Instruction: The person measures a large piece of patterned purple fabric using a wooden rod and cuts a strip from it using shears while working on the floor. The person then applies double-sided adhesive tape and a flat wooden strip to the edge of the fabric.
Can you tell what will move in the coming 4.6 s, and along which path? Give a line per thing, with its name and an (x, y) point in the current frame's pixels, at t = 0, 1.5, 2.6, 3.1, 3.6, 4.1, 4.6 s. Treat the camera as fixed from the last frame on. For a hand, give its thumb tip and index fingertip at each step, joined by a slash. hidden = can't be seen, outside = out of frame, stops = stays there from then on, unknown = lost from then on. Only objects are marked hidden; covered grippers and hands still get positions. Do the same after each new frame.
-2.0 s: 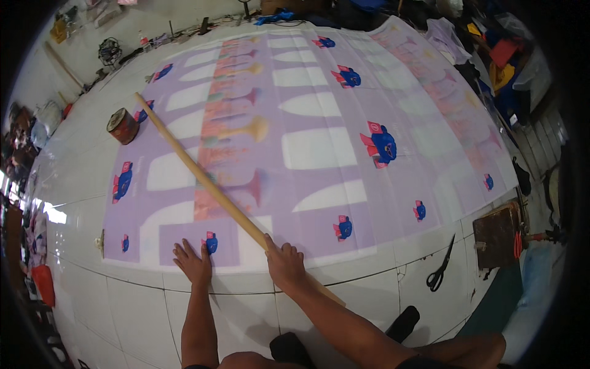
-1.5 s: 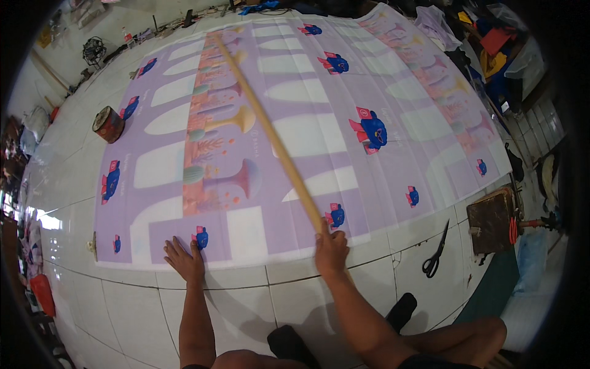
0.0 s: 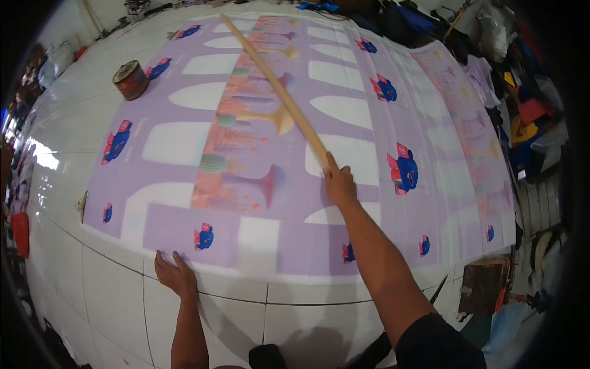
long wooden rod: (284, 96) (124, 299) (145, 289) stops
left hand: (174, 254)/(158, 251) (173, 311)/(161, 310) (203, 260)/(177, 244) (209, 262)/(180, 248) (218, 263)/(184, 250) (213, 261)/(178, 253) (212, 262)/(178, 254)
right hand: (327, 173)/(330, 156) (242, 360)/(231, 343) (400, 262)/(411, 247) (403, 267)/(415, 251) (358, 290)/(361, 269) (359, 290)/(362, 271) (358, 295)/(362, 275)

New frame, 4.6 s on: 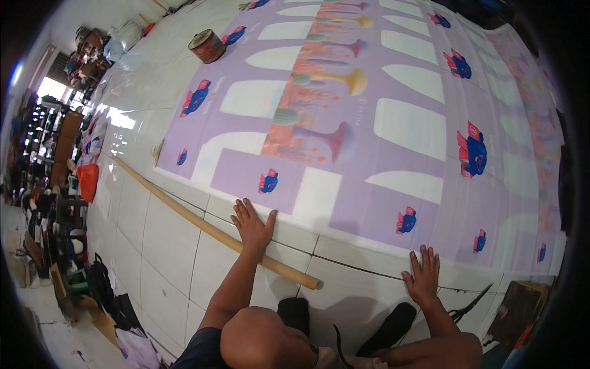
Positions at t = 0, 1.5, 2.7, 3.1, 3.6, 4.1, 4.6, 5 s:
left hand: (273, 212)/(243, 201) (404, 130)/(389, 107) (405, 160)/(386, 141) (393, 63)/(380, 54) (403, 47)/(389, 35) (406, 53)/(392, 41) stops
right hand: (403, 275)/(412, 255) (448, 188)/(460, 171) (440, 62)/(444, 56) (441, 63)/(445, 57) (440, 66)/(444, 60) (425, 15)/(430, 11) (429, 19)/(434, 17) (372, 5)/outside

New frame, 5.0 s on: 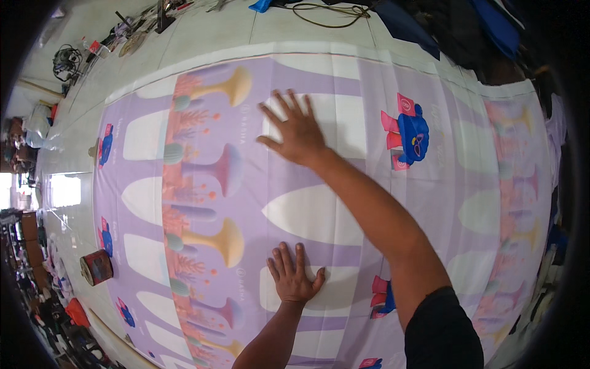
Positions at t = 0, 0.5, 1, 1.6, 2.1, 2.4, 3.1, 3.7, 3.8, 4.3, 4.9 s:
right hand: (260, 139)/(262, 104) (261, 146)/(271, 115) (370, 105)/(385, 90) (369, 320)/(386, 303) (358, 339)/(378, 329) (357, 331)/(377, 322) outside outside outside outside outside

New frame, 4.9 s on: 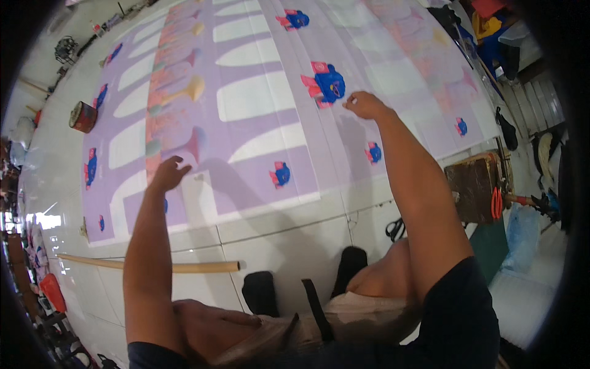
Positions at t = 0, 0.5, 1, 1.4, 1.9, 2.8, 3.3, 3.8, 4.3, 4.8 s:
long wooden rod: (134, 266) (134, 266) (134, 266) (134, 266) (134, 266) (136, 286) (70, 218) (156, 127) (181, 98) (194, 62)
left hand: (189, 168)/(179, 161) (136, 190)/(127, 183) (175, 230)/(155, 225) (177, 230)/(156, 225) (147, 234)/(147, 240) (153, 280)/(152, 294) (126, 224)/(123, 226) (158, 202)/(142, 202) (166, 204)/(148, 204) (163, 209)/(150, 208)
right hand: (342, 107)/(350, 105) (379, 113)/(382, 105) (346, 204)/(351, 182) (350, 204)/(354, 182) (346, 214)/(347, 200) (319, 204)/(327, 200) (186, 255)/(178, 225) (260, 190)/(263, 172) (272, 152)/(272, 135) (256, 121)/(265, 109)

